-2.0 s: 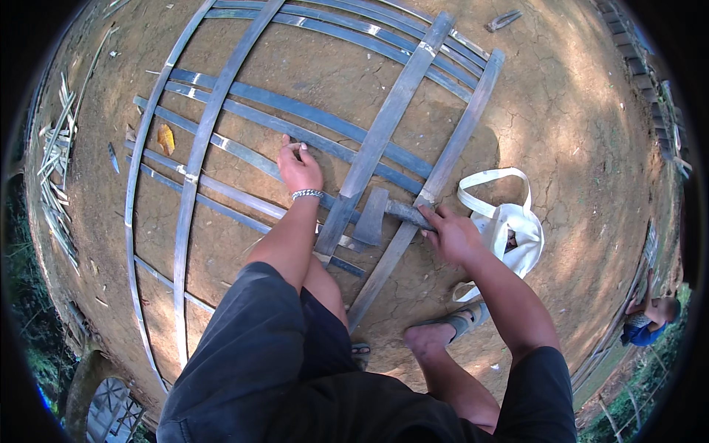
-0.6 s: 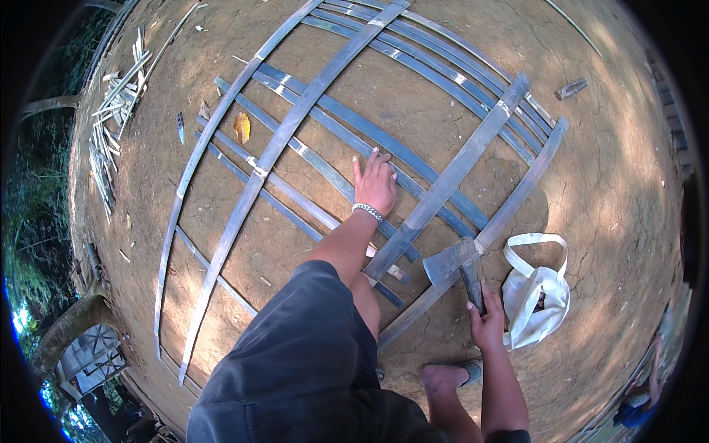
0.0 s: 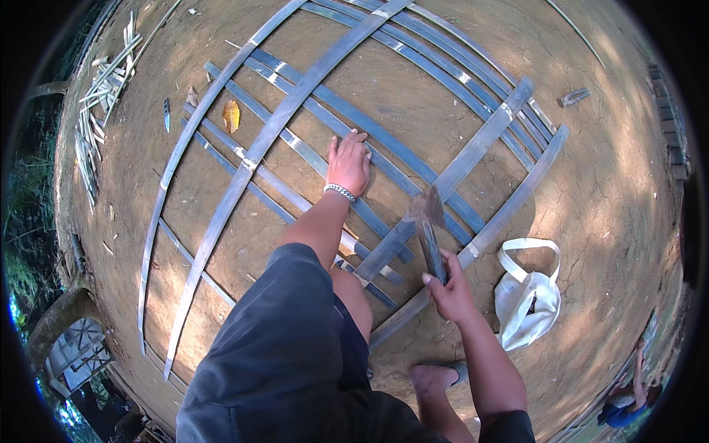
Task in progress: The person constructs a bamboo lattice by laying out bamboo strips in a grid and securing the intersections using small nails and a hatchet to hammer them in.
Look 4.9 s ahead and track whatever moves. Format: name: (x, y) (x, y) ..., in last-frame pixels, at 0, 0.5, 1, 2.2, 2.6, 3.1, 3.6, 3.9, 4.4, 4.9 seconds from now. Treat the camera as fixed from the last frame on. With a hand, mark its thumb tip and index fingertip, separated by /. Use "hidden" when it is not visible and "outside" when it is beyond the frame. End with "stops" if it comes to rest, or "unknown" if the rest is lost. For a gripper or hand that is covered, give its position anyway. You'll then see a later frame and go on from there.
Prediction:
hatchet with wooden handle: (427, 230) (375, 127) (343, 115) (495, 298) (458, 283) (453, 251) (449, 239) (456, 238) (446, 231) (460, 238)
left hand: (366, 155)/(365, 151) (372, 166)/(371, 160) (369, 180)/(371, 159) (422, 202)/(420, 199) (425, 203)/(424, 201) (425, 206)/(425, 204) (426, 207)/(425, 205) (425, 208)/(426, 205) (425, 209)/(424, 205) (412, 206)/(413, 194)
right hand: (427, 273)/(434, 251) (381, 156)/(380, 150) (346, 137)/(347, 124) (475, 328)/(490, 309) (444, 318)/(461, 293) (441, 288)/(463, 259) (440, 271)/(461, 242) (445, 269)/(465, 240) (440, 270)/(457, 240) (449, 270)/(468, 243)

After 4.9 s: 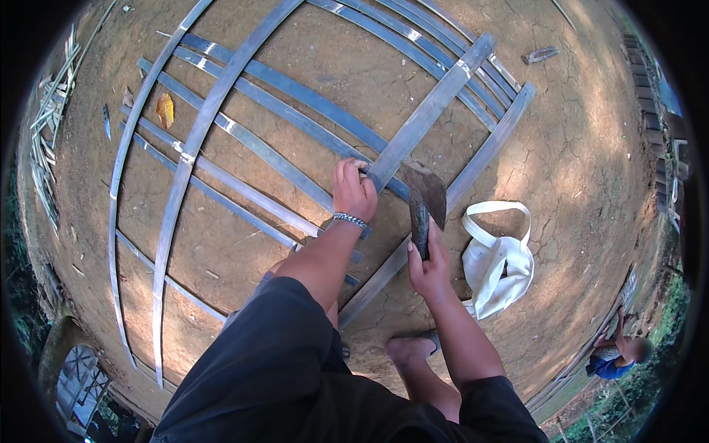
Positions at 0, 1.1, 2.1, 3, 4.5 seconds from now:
hatchet with wooden handle: (419, 208) (408, 205) (394, 200) (431, 206) (463, 256)
left hand: (364, 177)/(364, 164) (363, 176)/(362, 163) (359, 177)/(361, 165) (361, 174)/(362, 162) (319, 197)/(322, 173)
right hand: (410, 242)/(428, 213) (402, 240)/(419, 212) (401, 238)/(412, 209) (428, 244)/(444, 213) (437, 285)/(443, 262)

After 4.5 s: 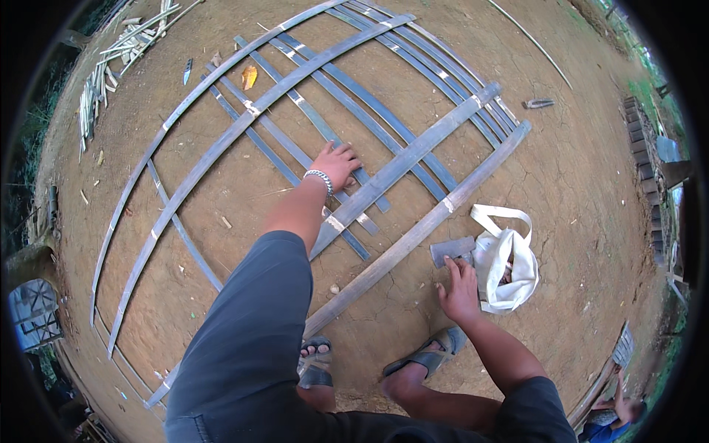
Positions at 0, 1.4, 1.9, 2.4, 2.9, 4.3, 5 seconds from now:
short blue-green bamboo strip: (314, 117) (346, 125) (347, 124) (350, 130) stops
left hand: (350, 181)/(357, 163) (364, 167)/(371, 153) (367, 166)/(374, 153) (368, 166)/(377, 156) (372, 159)/(374, 142) (372, 163)/(351, 143) (375, 162)/(353, 141)
right hand: (443, 286)/(451, 256) (430, 236)/(446, 219) (429, 233)/(453, 207) (429, 232)/(457, 207) (423, 230)/(439, 212) (395, 217)/(400, 208) (405, 211)/(419, 202)

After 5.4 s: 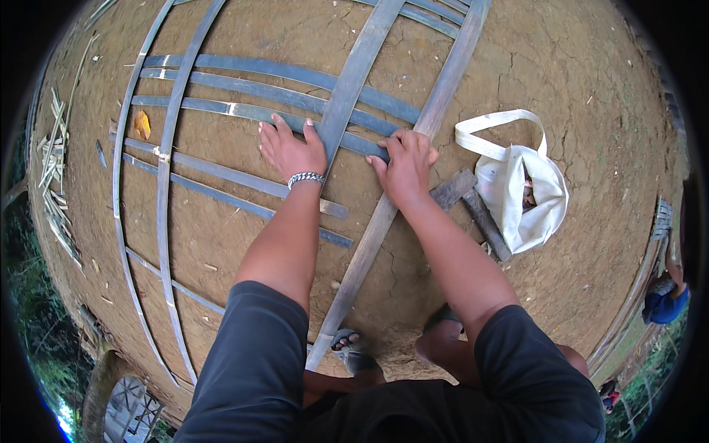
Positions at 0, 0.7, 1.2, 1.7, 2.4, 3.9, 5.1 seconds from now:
right hand: (371, 161)/(382, 147) (371, 157)/(382, 141) (372, 156)/(384, 141) (376, 157)/(386, 141) (376, 157)/(386, 141) (411, 182)/(429, 161) (380, 127)/(394, 98)

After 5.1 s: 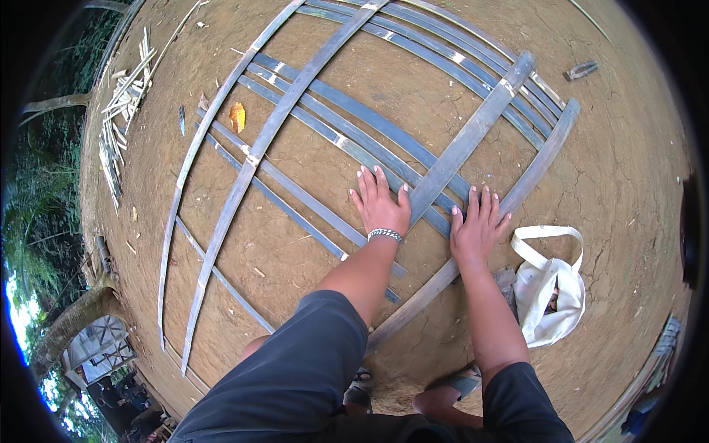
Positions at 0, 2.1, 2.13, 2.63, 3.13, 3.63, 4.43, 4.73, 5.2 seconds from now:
left hand: (403, 187)/(373, 167) (386, 186)/(365, 167) (386, 186)/(365, 168) (388, 177)/(365, 161) (542, 297)/(544, 294) (536, 293)/(539, 294) (543, 274)/(554, 273) (541, 280)/(542, 280) (543, 279)/(542, 276)
right hand: (455, 209)/(475, 187) (487, 340)/(499, 322) (486, 338)/(498, 320) (494, 318)/(507, 302) (491, 319)/(500, 301) stops

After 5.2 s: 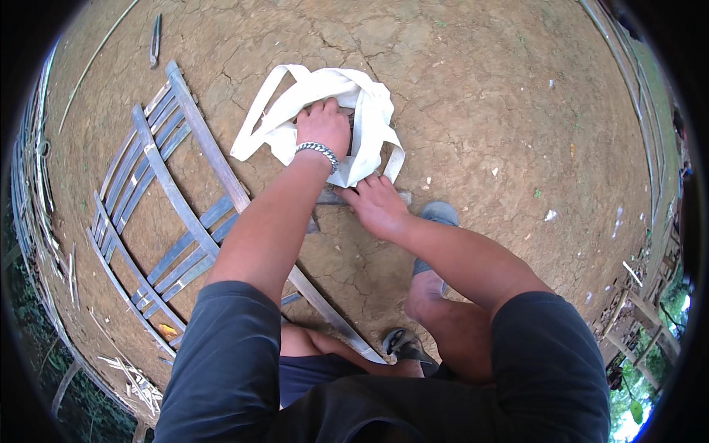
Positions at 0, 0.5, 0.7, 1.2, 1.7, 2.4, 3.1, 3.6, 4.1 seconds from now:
hatchet with wooden handle: (329, 197) (329, 197) (329, 197) (325, 195) (327, 215) (297, 223) (287, 241) (283, 239) (280, 230)
small nail: hidden hidden hidden (302, 214) (267, 227) (271, 224) stops
left hand: (337, 127)/(338, 124) (339, 126)/(335, 124) (343, 125)/(337, 120) (296, 213)/(294, 214) (265, 227)/(265, 230) (273, 224)/(269, 225) stops
right hand: (358, 205)/(340, 190) (361, 205)/(342, 191) (363, 204)/(344, 191) (369, 206)/(352, 181) (376, 230)/(362, 200) (340, 251)/(332, 217) (333, 257)/(323, 227) (329, 252)/(319, 224) (327, 242)/(311, 214)

